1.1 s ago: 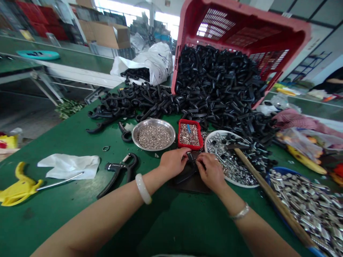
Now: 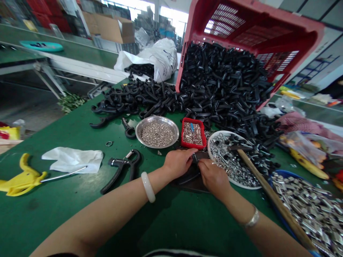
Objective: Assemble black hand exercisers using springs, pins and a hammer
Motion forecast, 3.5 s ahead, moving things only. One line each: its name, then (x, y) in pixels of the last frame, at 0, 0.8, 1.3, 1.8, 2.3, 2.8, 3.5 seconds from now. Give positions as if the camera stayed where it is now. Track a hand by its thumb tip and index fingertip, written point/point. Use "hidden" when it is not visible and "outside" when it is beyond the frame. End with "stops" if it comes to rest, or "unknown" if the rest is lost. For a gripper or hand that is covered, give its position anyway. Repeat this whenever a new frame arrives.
wooden-handled hammer: (264, 184) (264, 184) (264, 182) (263, 183) (255, 180) (240, 192) (237, 176)
black hand exerciser: (192, 170) (213, 173) (217, 174) (219, 175) (217, 175) (218, 174) (207, 170)
left hand: (192, 159)/(197, 150) (202, 166)/(220, 165) (198, 165)/(205, 160) (198, 184)/(204, 167) (195, 179)/(204, 166) (194, 178)/(204, 166) (193, 176)/(192, 158)
right hand: (202, 168)/(198, 166) (206, 179)/(203, 168) (249, 179)/(250, 169) (273, 197)/(266, 188) (276, 221)/(282, 198) (271, 223)/(265, 198) (262, 214)/(257, 187)

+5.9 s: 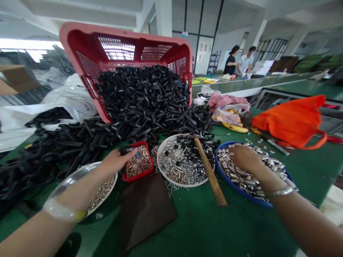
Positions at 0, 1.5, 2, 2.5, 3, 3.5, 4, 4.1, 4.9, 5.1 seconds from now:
black plastic exerciser handle: (125, 151) (182, 164) (158, 183) (152, 192) (144, 205) (145, 204) (142, 211) (143, 212) (146, 215) (145, 216)
shiny metal sleeve: hidden (224, 165) (187, 179) (168, 183) (162, 185) (164, 184) (159, 195) (158, 202) (162, 198) (159, 200)
left hand: (137, 151)/(130, 159) (186, 170)/(185, 168) (171, 175)/(170, 173) (161, 176)/(160, 175) (148, 185)/(160, 175) (158, 193)/(156, 178) (155, 203)/(155, 178) (155, 209)/(156, 180) (160, 208)/(159, 178) (160, 208)/(157, 178)
right hand: (232, 155)/(228, 150) (223, 173)/(222, 167) (186, 175)/(185, 173) (172, 181)/(173, 176) (163, 182)/(165, 182) (165, 183)/(166, 180) (160, 197)/(160, 192) (159, 203)/(160, 198) (162, 194)/(165, 189) (157, 197)/(162, 190)

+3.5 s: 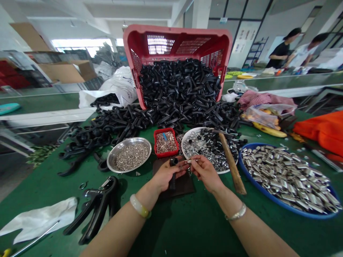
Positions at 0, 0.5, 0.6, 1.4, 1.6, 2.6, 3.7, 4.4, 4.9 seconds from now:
black plastic exerciser handle: (173, 173) (170, 177) (171, 178) (174, 180) (174, 180) (175, 187) (173, 174) (173, 175) (171, 176)
shiny metal sleeve: (189, 162) (184, 170) (183, 175) (187, 171) (185, 172) (182, 164) hidden hidden hidden
left hand: (184, 168)/(182, 157) (181, 174)/(180, 158) (181, 177)/(182, 159) (186, 177)/(185, 157) (186, 177)/(184, 157) (186, 176)/(185, 178) (173, 157)/(176, 165) (177, 157)/(178, 161) (176, 158)/(178, 162)
right hand: (192, 161)/(191, 160) (186, 170)/(185, 168) (185, 174)/(185, 172) (189, 167)/(190, 165) (185, 168)/(187, 166) (181, 168)/(180, 162) (200, 154)/(200, 155) (181, 164)/(180, 164) (176, 164)/(174, 160)

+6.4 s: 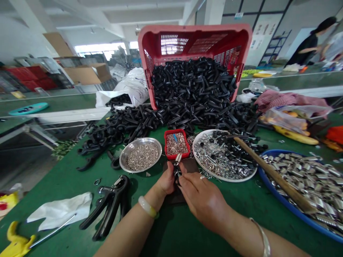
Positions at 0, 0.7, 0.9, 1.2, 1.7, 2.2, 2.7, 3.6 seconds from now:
wooden-handled hammer: (267, 168) (267, 168) (267, 168) (267, 168) (267, 168) (267, 168) (267, 168) (263, 159)
black plastic exerciser handle: (176, 178) (181, 171) (182, 172) (181, 176) (180, 178) (181, 167) (182, 169) (176, 168)
shiny metal sleeve: (178, 158) (179, 154) (180, 156) (180, 159) (180, 160) (182, 157) (193, 166) (193, 169)
adjusting screw with black knob: (177, 173) (187, 167) (189, 165) (190, 164) (188, 165) (188, 168) (187, 171) (185, 176)
left hand: (168, 161)/(181, 173) (185, 161)/(186, 167) (188, 161)/(189, 163) (186, 158)/(185, 166) (184, 158)/(185, 166) (196, 172)/(190, 169) (187, 181)/(183, 163) (171, 145)/(171, 144)
right hand: (185, 187)/(177, 181) (191, 165)/(194, 170) (190, 167)/(194, 177) (189, 164)/(192, 163) (189, 163)/(191, 165) (192, 161)/(193, 183) (193, 170)/(195, 168) (262, 164)/(265, 159)

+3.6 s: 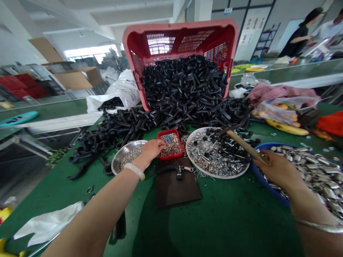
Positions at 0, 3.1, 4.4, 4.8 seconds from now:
wooden-handled hammer: (255, 153) (240, 159) stops
black plastic exerciser handle: (171, 168) (180, 166) (169, 188) (170, 210)
black plastic handle with ring end: hidden hidden (143, 184) (142, 215)
shiny metal sleeve: (188, 168) hidden (179, 161) (173, 167)
adjusting screw with black knob: (180, 176) (187, 169) hidden hidden
left hand: (165, 146)/(164, 145) (192, 181)/(174, 160) (130, 155)/(142, 158) (143, 165)/(157, 166)
right hand: (255, 158)/(258, 153) (204, 163)/(203, 159) (167, 170)/(167, 165) (162, 183)/(164, 177)

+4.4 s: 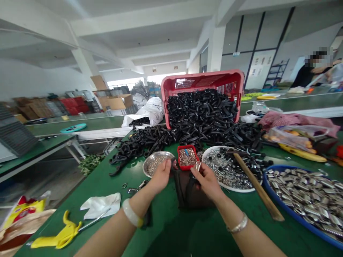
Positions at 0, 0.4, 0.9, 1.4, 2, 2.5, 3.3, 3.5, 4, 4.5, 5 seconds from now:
black plastic exerciser handle: (191, 184) (195, 200) (180, 197) (169, 210) (193, 188) (192, 189) (187, 188) (187, 188) (187, 188) (187, 188) (191, 188)
black plastic handle with ring end: (175, 176) (180, 189) (162, 197) (148, 211) (190, 177) (192, 176) (190, 176) (190, 176) (190, 176) (194, 177) (196, 177)
shiny metal sleeve: (198, 166) (196, 169) (184, 169) hidden hidden (199, 183) stops
left hand: (167, 156)/(172, 161) (180, 160)/(185, 164) (173, 162)/(180, 169) (168, 173)/(172, 183) (206, 201)/(189, 170) (198, 203)/(195, 172) unknown
right hand: (192, 168)/(190, 166) (191, 172)/(191, 171) (179, 175)/(179, 172) (168, 187)/(171, 187) (193, 173)/(193, 176) (191, 159)/(192, 157) (195, 157)/(195, 158) (200, 167)/(201, 168) (203, 177)/(203, 179) (205, 182)/(200, 179) (208, 184)/(201, 178)

